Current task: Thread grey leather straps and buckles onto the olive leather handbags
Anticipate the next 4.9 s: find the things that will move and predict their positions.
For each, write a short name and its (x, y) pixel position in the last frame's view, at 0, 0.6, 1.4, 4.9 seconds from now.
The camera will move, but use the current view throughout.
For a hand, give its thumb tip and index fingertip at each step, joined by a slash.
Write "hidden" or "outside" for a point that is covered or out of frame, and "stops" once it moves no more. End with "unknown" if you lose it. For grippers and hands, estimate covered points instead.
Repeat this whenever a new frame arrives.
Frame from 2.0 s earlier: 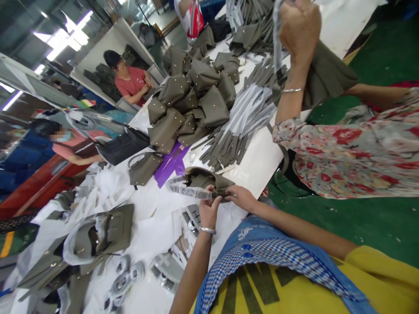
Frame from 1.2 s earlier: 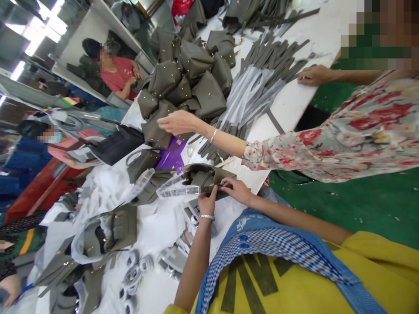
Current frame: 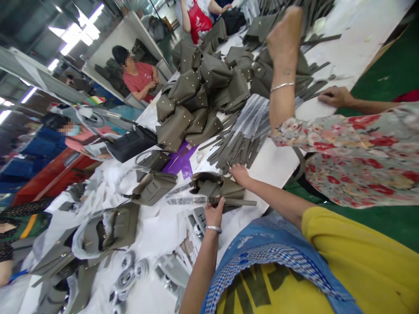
olive leather handbag: (216, 188) (219, 188) (220, 185) (66, 225)
small white hand tool: hidden (243, 181) (232, 198) hidden
left hand: (223, 198)/(220, 196) (223, 196)/(221, 195) (224, 197)/(222, 196) (177, 192)/(186, 184)
right hand: (233, 174)/(230, 174) (236, 188)/(237, 190) (228, 201)/(227, 199) unknown

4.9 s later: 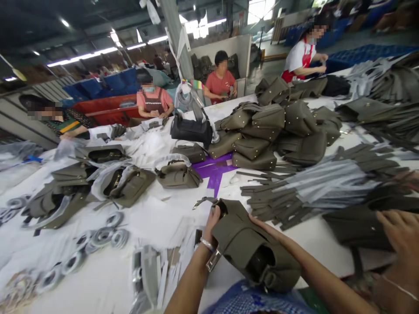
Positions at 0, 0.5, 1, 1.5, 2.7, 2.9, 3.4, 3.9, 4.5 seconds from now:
olive leather handbag: (254, 247) (265, 295) (284, 299) (319, 300) (300, 285) (309, 297) (296, 276) (298, 275) (363, 309)
left hand: (214, 205)/(221, 201) (221, 259)/(219, 248) (226, 268)/(224, 267) (263, 262)/(257, 230) (264, 284)/(261, 276) (264, 289)/(264, 282) (261, 293)/(264, 285) (255, 290)/(262, 284) (261, 263)/(258, 252)

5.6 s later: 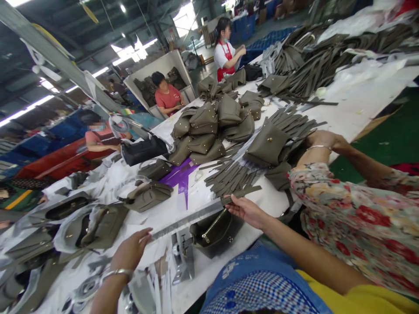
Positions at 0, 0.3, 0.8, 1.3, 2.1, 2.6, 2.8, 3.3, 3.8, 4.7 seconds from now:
olive leather handbag: (216, 231) (216, 231) (216, 231) (216, 231) (216, 231) (217, 230) (220, 227) (224, 226) (237, 230) (246, 229)
grey strap in plastic sleeve: (193, 217) (202, 220) (208, 219) (205, 220) (199, 232) (187, 234) (185, 234) (177, 236) (185, 229) hidden
left hand: (152, 233)/(152, 230) (219, 220)/(220, 206) (215, 220)/(214, 229) (200, 225)/(209, 214) (202, 226)/(205, 220) (224, 212)/(227, 212) (223, 211)/(223, 218) (219, 206)/(221, 209) (225, 210)/(222, 221) (229, 214)/(224, 224)
right hand: (232, 196)/(227, 199) (226, 207)/(222, 210) (254, 192)/(250, 192) (259, 205)/(255, 198) (261, 209)/(259, 209) (231, 206)/(227, 207) (232, 197)/(227, 194) (226, 209)/(223, 207) (230, 218)/(227, 210) (230, 226)/(226, 212)

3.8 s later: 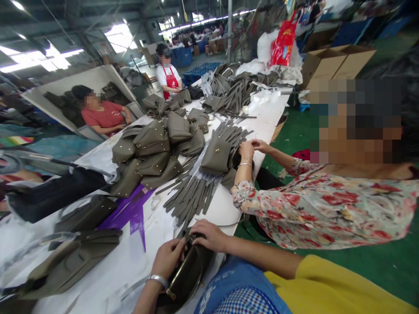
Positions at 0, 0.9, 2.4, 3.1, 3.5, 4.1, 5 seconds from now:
olive leather handbag: (187, 272) (200, 262) hidden hidden hidden (172, 298) (179, 276)
grey strap in plastic sleeve: (134, 290) hidden hidden hidden hidden (140, 307) (141, 302)
left hand: (186, 237)/(186, 251) (191, 239)/(189, 253) (200, 216)/(202, 219) (246, 151)/(242, 149) (226, 178)/(227, 172) (201, 258)/(197, 251) (191, 262)/(187, 253)
right hand: (192, 244)/(189, 235) (195, 253)/(189, 238) (191, 243)/(189, 243) (252, 151)/(246, 155) unknown

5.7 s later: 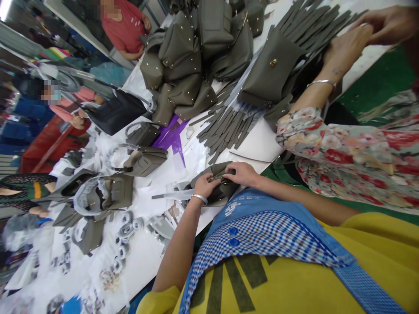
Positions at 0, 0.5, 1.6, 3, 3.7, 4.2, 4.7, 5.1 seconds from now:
olive leather handbag: (216, 183) (217, 184) (214, 186) (213, 190) (210, 188) (211, 190) (206, 190) (201, 196)
grey strap in plastic sleeve: (185, 194) (185, 196) (182, 202) (184, 201) (185, 206) (178, 207) (171, 209) (169, 221)
small white hand tool: hidden hidden hidden (232, 175) (231, 173) (242, 146) (209, 147) (209, 147)
left hand: (221, 180)/(217, 179) (220, 182)/(219, 181) (220, 189)/(220, 186) (223, 185)/(220, 182) (220, 186)/(219, 182) (202, 179)/(200, 172) (178, 210)/(184, 210) (163, 208)/(175, 200)
right hand: (225, 176)/(227, 174) (224, 177)/(227, 178) (230, 167)/(226, 167) (228, 184)/(225, 185) (225, 185)/(222, 186) (231, 156)/(230, 153) (190, 209)/(186, 199) (190, 208)/(192, 207)

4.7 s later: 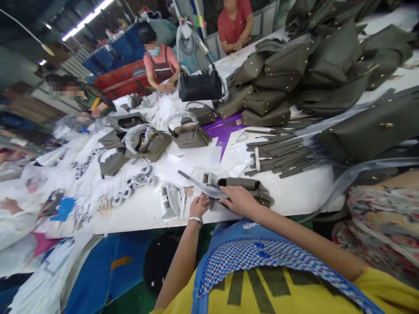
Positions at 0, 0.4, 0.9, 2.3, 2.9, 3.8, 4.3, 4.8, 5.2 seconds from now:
olive leather handbag: (244, 194) (233, 196) (205, 198) (227, 193) (226, 193) (225, 194) (228, 194) (228, 194) (233, 196)
grey strap in plastic sleeve: (208, 188) (208, 197) (188, 173) (200, 199) (213, 200) (213, 206) (211, 209) (213, 203) (218, 199)
left hand: (203, 192)/(206, 196) (190, 182)/(203, 183) (186, 171)/(190, 169) (208, 186)/(210, 175) (205, 187)/(206, 179) (206, 181)/(208, 173) (205, 182)/(208, 175) (219, 183)/(222, 180) (222, 184)/(224, 186)
right hand: (223, 199)/(221, 189) (233, 199)/(231, 199) (206, 174)/(205, 159) (218, 169)/(219, 175) (227, 183)/(232, 192) (225, 187)/(229, 195) (221, 188)/(224, 196) (211, 178)/(214, 166) (221, 153)/(213, 154)

